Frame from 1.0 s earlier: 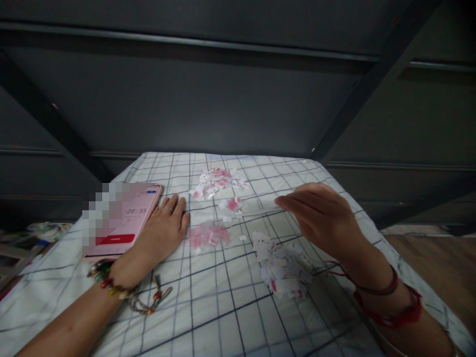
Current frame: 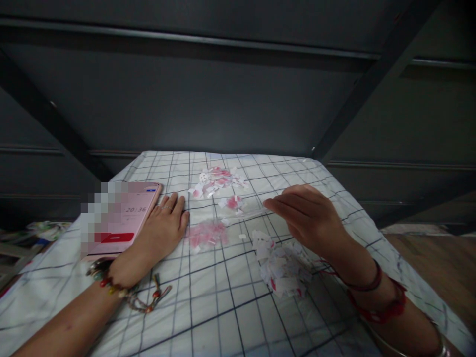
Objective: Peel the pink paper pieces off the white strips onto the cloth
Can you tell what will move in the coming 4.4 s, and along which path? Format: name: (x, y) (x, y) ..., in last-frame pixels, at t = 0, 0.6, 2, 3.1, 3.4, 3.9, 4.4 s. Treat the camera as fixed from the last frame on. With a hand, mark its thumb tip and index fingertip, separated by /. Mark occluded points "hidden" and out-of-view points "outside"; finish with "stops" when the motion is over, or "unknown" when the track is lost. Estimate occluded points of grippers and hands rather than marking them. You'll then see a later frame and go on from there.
long translucent white strip: (248, 214) (259, 206) (267, 208) (261, 206) (267, 203) (272, 215) (255, 214)
small white paper scrap: (226, 221) (247, 216) (238, 226) (240, 226) (240, 226) (242, 230) (241, 230)
right hand: (284, 203)/(264, 208) (295, 199)/(273, 204) (306, 190)/(293, 194) (301, 194)/(280, 199) (306, 194)/(288, 197) (313, 198)/(291, 203) (291, 199)/(272, 207)

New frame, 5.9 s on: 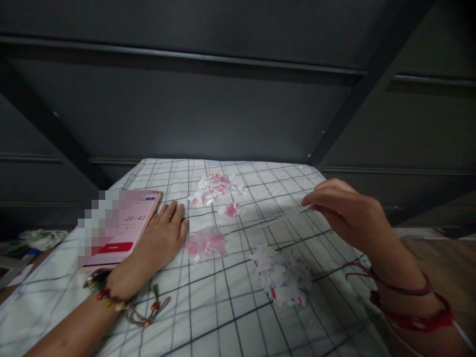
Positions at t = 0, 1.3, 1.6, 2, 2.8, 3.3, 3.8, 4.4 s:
long translucent white strip: (283, 217) (258, 207) (258, 220) (266, 219) (258, 226) (258, 216) (256, 225) (263, 211)
pink paper piece: (231, 210) (234, 220) (235, 234) (235, 239) (222, 236) stops
right hand: (310, 203)/(300, 208) (293, 205)/(274, 207) (294, 212)/(276, 215) (302, 212)/(285, 214) (297, 219)/(280, 223) (295, 212)/(274, 216) (293, 215)/(274, 219) (298, 209)/(280, 210)

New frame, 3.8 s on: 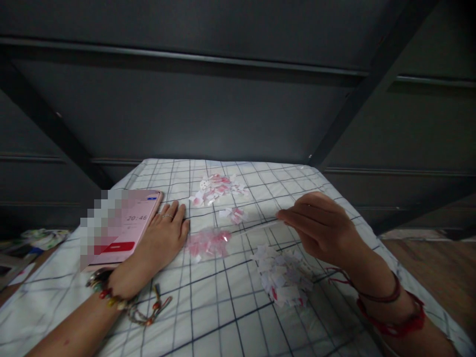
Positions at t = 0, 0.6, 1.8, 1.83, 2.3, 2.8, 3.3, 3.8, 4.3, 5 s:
long translucent white strip: (257, 225) (264, 212) (258, 223) (258, 223) (265, 215) (267, 211) (264, 219) (268, 218) (271, 216) (267, 219)
small white paper scrap: hidden hidden hidden hidden (237, 221) (237, 221) (240, 230) (244, 229) (248, 225) (239, 228)
right hand: (293, 216)/(275, 219) (299, 210)/(281, 211) (294, 214)/(278, 216) (295, 214)/(278, 215) (298, 209)/(281, 207) (298, 206)/(281, 206) (302, 212)/(281, 215) (304, 211)/(282, 214) (305, 209)/(286, 210) (305, 211)/(287, 212)

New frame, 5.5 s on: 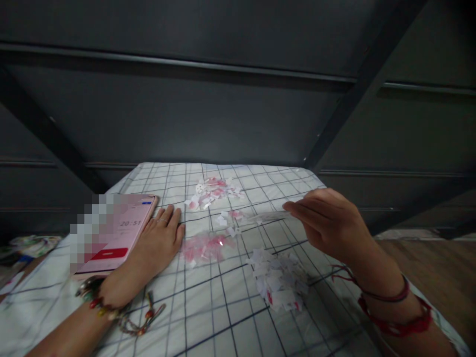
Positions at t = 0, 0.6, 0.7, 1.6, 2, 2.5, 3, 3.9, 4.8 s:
long translucent white strip: (264, 217) (256, 221) (256, 221) (264, 223) (278, 209) (278, 214) (270, 220) (274, 228) (282, 239)
small white paper scrap: (232, 231) (231, 231) (232, 231) (240, 227) (249, 219) (247, 225) (246, 234) (252, 243) (253, 249)
right hand: (302, 210)/(282, 211) (296, 214)/(276, 217) (296, 214)/(275, 216) (299, 216)/(277, 219) (308, 207)/(292, 205) (308, 209)/(295, 207) (304, 214)/(286, 214) (310, 217)/(294, 219) (316, 222)/(300, 227)

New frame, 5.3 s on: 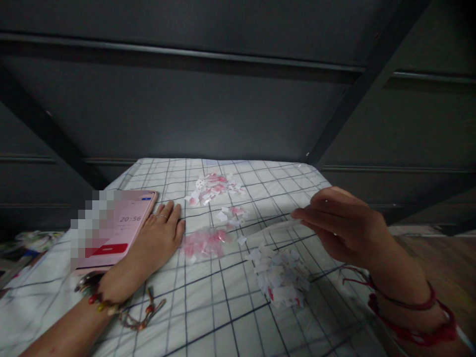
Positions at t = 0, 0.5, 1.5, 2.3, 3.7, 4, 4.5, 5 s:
long translucent white strip: (271, 229) (269, 233) (264, 245) (272, 243) (272, 221) (273, 220) stops
small white paper scrap: (242, 240) (243, 249) (237, 256) (239, 256) (244, 254) stops
left hand: (181, 221)/(180, 206) (181, 222)/(179, 207) (180, 217)/(179, 201) (214, 253)/(229, 256) (200, 225)/(211, 219) (212, 235)/(223, 227) (238, 264)/(251, 241) (231, 267)/(244, 249)
right hand: (313, 216)/(294, 222) (306, 220)/(288, 224) (301, 230)/(281, 234) (312, 228)/(293, 234) (309, 212)/(292, 214) stops

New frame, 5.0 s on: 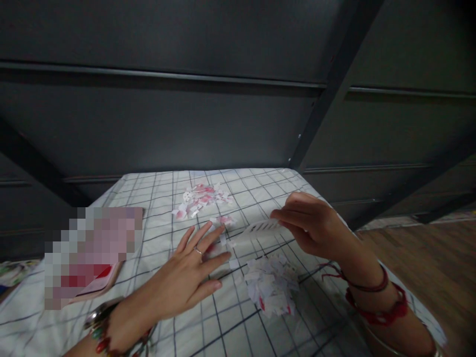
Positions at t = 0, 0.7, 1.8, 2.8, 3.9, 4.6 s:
long translucent white strip: (256, 230) (257, 234) (247, 237) (243, 237) (248, 244) (247, 227)
left hand: (218, 280)/(230, 260) (201, 254)/(212, 243) (161, 238)/(169, 223) stops
right hand: (286, 218)/(269, 221) (286, 220)/(274, 224) (280, 231)/(263, 236) (277, 224)/(261, 229) (278, 223)/(266, 233) (279, 212)/(267, 219)

